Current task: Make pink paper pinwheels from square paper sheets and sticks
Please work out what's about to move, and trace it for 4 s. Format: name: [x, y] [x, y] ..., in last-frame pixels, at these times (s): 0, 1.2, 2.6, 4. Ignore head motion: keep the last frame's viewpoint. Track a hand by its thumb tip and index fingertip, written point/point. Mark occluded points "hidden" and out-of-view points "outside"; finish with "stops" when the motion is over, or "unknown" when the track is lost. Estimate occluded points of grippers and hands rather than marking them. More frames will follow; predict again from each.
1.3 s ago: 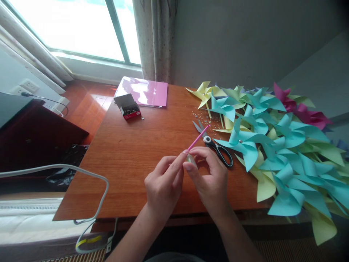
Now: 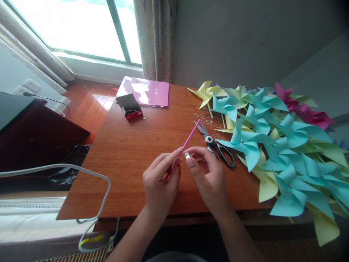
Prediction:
pink rolled paper stick: [183, 149] [188, 149] [187, 149] [192, 152]
left hand: [180, 164]/[185, 151] [182, 163]/[187, 155] [180, 165]/[188, 154] [181, 168]/[190, 158]

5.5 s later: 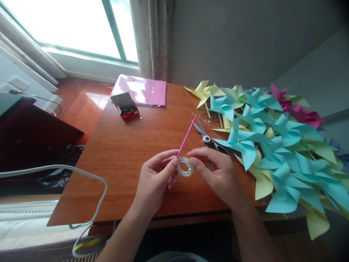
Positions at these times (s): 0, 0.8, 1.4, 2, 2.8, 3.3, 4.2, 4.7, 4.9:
pink rolled paper stick: [179, 152] [175, 151] [173, 151] [180, 154] [182, 151] [185, 150] [186, 152] stops
small roll of clear tape: [185, 167] [182, 164] [181, 162] [191, 150] [188, 158] [186, 158] [188, 162] stops
left hand: [181, 160]/[181, 154] [178, 158]/[176, 151] [176, 156]/[174, 151] [184, 162]/[182, 157] [181, 164]/[182, 157] [181, 164]/[184, 158] [182, 166]/[185, 167] stops
right hand: [191, 160]/[187, 159] [193, 157]/[190, 150] [187, 164]/[180, 168] [191, 158]/[186, 159] [189, 163]/[185, 168] [187, 162]/[183, 171] [184, 166]/[186, 170] [182, 169]/[187, 172] [186, 166]/[190, 169]

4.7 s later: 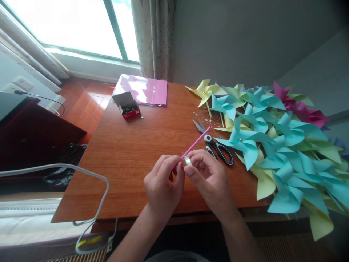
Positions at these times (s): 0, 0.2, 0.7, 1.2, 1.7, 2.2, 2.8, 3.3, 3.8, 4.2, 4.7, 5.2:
pink rolled paper stick: [188, 151] [189, 152] [191, 153] [187, 151] [187, 149] [187, 149] [183, 149] [177, 151] [179, 152] [187, 156] [193, 156] [192, 155]
small roll of clear tape: [188, 162] [190, 161] [191, 161] [188, 162] [188, 164] [188, 164] [185, 165] [180, 159] [182, 160] hidden hidden hidden
left hand: [182, 166]/[185, 166] [183, 166]/[185, 166] [183, 166]/[186, 167] [181, 165]/[184, 167] [181, 166]/[183, 165] [183, 166]/[185, 158] [182, 168]/[183, 156] [178, 162]/[176, 153] [180, 164]/[178, 156] [188, 168]/[188, 158] [193, 167]/[193, 158] [191, 166]/[194, 159]
right hand: [183, 167]/[188, 170] [187, 165]/[191, 168] [187, 162]/[192, 167] [186, 169]/[190, 168] [180, 169]/[188, 166] [177, 171]/[186, 166] [177, 171]/[184, 162] [177, 162]/[181, 160] [179, 159]/[180, 159] [186, 163]/[182, 155] [191, 161]/[190, 153] [194, 161]/[190, 157]

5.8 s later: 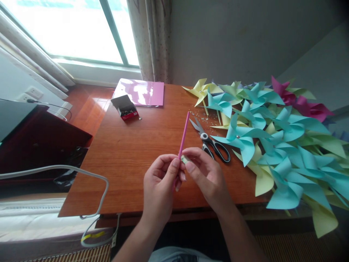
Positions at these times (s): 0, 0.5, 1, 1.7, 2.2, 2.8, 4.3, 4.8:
pink rolled paper stick: [181, 152] [181, 152] [183, 153] [187, 155] [188, 156] [182, 154] [185, 152] [184, 152]
small roll of clear tape: [184, 160] [185, 160] [185, 161] [189, 161] [193, 161] [186, 161] stops
left hand: [180, 159]/[181, 162] [182, 159]/[181, 161] [183, 162]/[182, 164] [186, 165]/[185, 165] [188, 170]/[186, 166] [183, 165]/[180, 161] stops

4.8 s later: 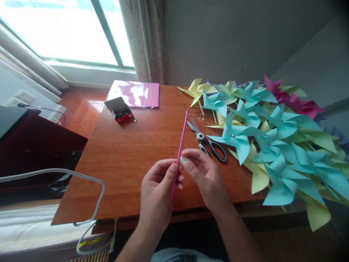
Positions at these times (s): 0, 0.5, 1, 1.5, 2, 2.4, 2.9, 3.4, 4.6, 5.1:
left hand: [179, 165]/[179, 164] [183, 166]/[179, 167] [183, 165]/[182, 168] [190, 178]/[182, 169] [186, 173]/[181, 166] [184, 172]/[173, 173] [187, 169]/[185, 166] [184, 167]/[179, 167] [182, 166]/[181, 167] [184, 166]/[184, 166]
right hand: [184, 163]/[184, 156] [184, 161]/[183, 156] [185, 160]/[184, 156] [187, 160]/[185, 155] [195, 161]/[192, 168] [193, 161]/[190, 172] [189, 162]/[189, 167] [185, 163]/[187, 166] stops

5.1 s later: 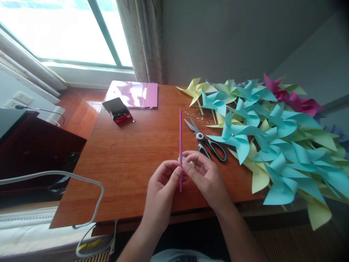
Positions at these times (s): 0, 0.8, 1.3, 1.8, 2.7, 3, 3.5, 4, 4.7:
pink rolled paper stick: [181, 152] [176, 160] [171, 159] [169, 160] [165, 156] [158, 153] [163, 155] [172, 157] [172, 157]
small roll of clear tape: [185, 162] [187, 165] [186, 163] [181, 163] [180, 160] [175, 156] [182, 159] [190, 163] [188, 162]
black and white scissors: [202, 138] [202, 138] [202, 138] [202, 138] [202, 142] [204, 186] [195, 198] [192, 192] [190, 190]
left hand: [183, 167]/[184, 167] [181, 168]/[177, 163] [177, 168]/[173, 165] [174, 166]/[170, 162] [171, 165]/[167, 162] [165, 161]/[162, 158] [170, 163]/[167, 162] [178, 167]/[174, 167] [177, 166]/[175, 165]
right hand: [183, 163]/[185, 167] [183, 171]/[185, 171] [181, 166]/[187, 155] [186, 159]/[185, 153] [207, 167]/[209, 150] [240, 225]/[201, 194] [213, 233]/[190, 200] [205, 225]/[185, 197] [203, 218]/[186, 196]

